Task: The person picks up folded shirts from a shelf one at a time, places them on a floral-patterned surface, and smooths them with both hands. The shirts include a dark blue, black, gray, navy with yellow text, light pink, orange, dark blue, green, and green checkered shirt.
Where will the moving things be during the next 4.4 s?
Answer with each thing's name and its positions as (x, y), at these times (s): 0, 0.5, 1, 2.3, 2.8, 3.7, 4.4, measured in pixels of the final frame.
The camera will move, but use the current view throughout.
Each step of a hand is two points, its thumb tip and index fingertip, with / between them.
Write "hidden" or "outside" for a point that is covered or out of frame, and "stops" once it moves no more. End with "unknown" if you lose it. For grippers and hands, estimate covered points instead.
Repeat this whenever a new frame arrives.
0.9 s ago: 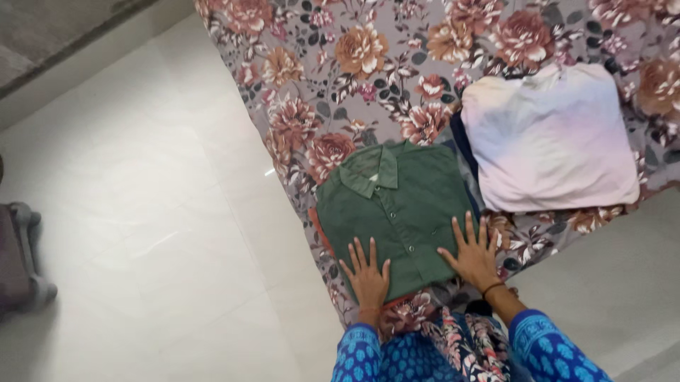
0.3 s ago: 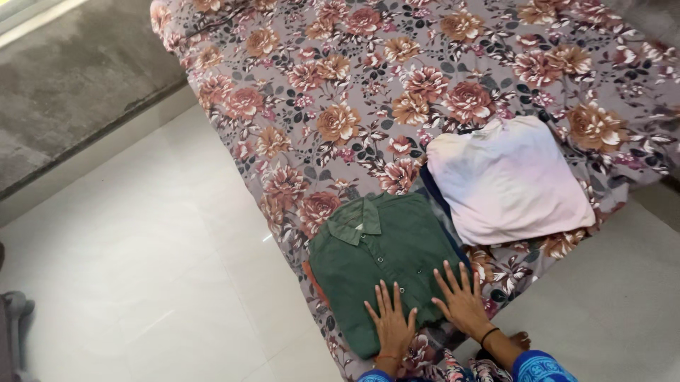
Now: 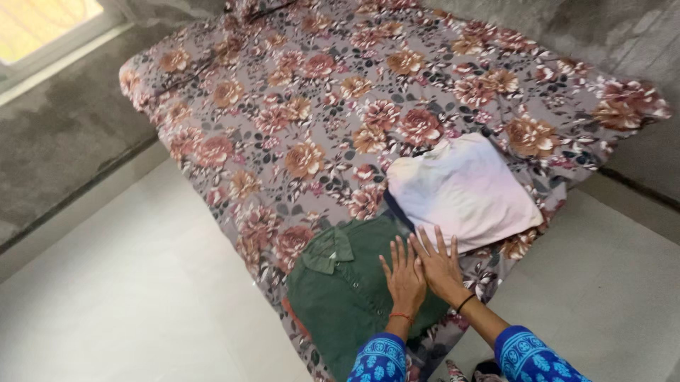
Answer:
left hand: (419, 262)/(407, 241) (630, 258)/(621, 225) outside unknown
right hand: (419, 261)/(414, 235) (630, 259)/(645, 233) outside unknown

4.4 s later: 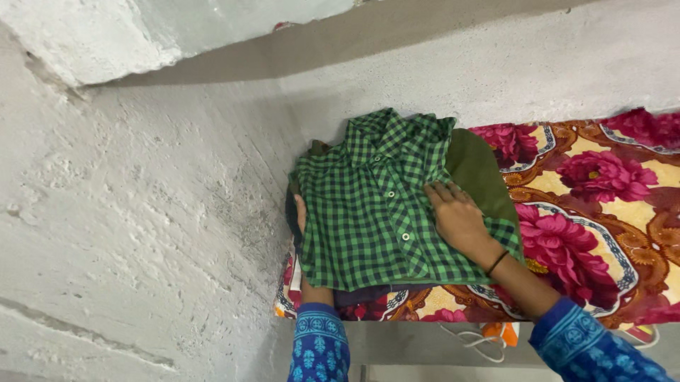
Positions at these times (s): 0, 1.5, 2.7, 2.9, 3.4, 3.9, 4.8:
green checkered shirt: (395, 207) (403, 202) (400, 261) (386, 327) outside outside outside
left hand: (294, 195)/(315, 180) (313, 217)/(330, 207) (302, 293)/(317, 288) outside/(303, 381) outside outside outside
right hand: (442, 210)/(429, 184) (452, 164)/(450, 139) (447, 212)/(427, 186) (421, 266)/(395, 239) outside outside outside

